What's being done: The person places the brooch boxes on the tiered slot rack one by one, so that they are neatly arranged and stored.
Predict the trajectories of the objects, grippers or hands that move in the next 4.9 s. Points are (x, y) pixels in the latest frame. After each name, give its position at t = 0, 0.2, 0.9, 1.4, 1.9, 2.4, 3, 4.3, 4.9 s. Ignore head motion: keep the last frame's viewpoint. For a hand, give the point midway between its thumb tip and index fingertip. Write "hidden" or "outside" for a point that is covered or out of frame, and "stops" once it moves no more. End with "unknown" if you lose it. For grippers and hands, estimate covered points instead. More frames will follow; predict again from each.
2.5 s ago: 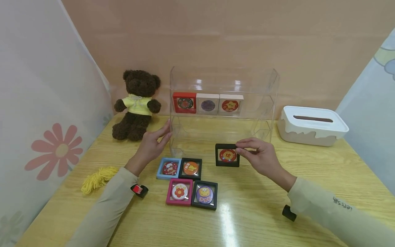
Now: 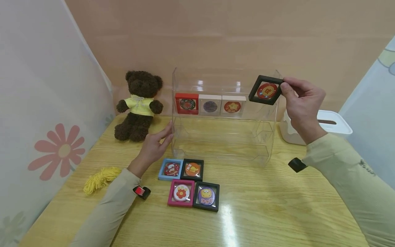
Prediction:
black brooch box with red badge: (266, 90) (265, 90) (261, 95) (258, 102) (258, 106) stops
right hand: (288, 80) (286, 79) (280, 84) (276, 92) (273, 96) (273, 98) (273, 102) (217, 195) (219, 200)

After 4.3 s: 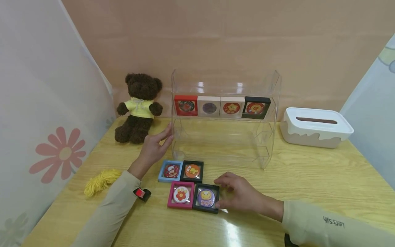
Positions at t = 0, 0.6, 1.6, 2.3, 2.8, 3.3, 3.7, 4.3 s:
black brooch box with purple badge: (206, 198) (208, 197) (218, 195) (222, 185) (224, 178) (224, 157) (220, 144) (211, 128)
right hand: (217, 196) (219, 201) (231, 193) (236, 181) (236, 173) (239, 151) (236, 139) (226, 124)

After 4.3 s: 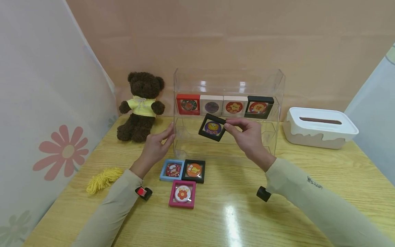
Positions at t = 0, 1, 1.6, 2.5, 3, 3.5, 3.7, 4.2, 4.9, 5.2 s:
black brooch box with purple badge: (213, 128) (197, 124) (193, 129) (188, 129) stops
right hand: (229, 123) (209, 120) (203, 124) (198, 124) (206, 122) (208, 136) (208, 143) (207, 165) (205, 171) (205, 172)

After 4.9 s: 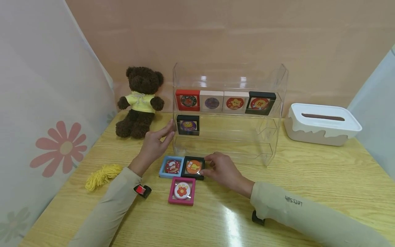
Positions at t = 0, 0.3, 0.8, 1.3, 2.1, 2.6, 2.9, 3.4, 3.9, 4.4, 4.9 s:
black brooch box with orange badge: (194, 167) (194, 167) (198, 169) (199, 168) (198, 167) (200, 166) (201, 166) (205, 160) (209, 149) (213, 138) (215, 128)
right hand: (205, 169) (205, 169) (209, 169) (208, 169) (208, 166) (209, 165) (210, 164) (215, 157) (221, 145) (226, 134) (230, 124)

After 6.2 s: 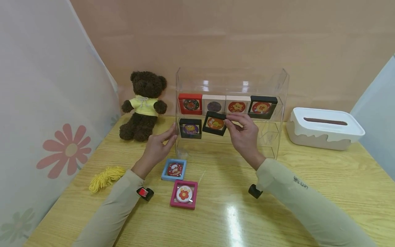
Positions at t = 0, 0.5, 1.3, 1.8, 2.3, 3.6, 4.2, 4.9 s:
right hand: (229, 120) (226, 123) (224, 126) (225, 125) (227, 132) (195, 189) (194, 194) (201, 195)

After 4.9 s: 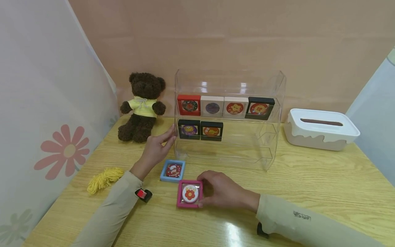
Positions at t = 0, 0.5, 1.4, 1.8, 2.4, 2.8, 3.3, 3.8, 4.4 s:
pink brooch box with flower badge: (190, 194) (198, 189) (212, 172) (222, 160) (233, 141) (237, 136) (238, 131) (238, 126) (235, 128)
right hand: (200, 196) (207, 185) (223, 167) (233, 154) (249, 136) (255, 130) (256, 124) (255, 120) (250, 122)

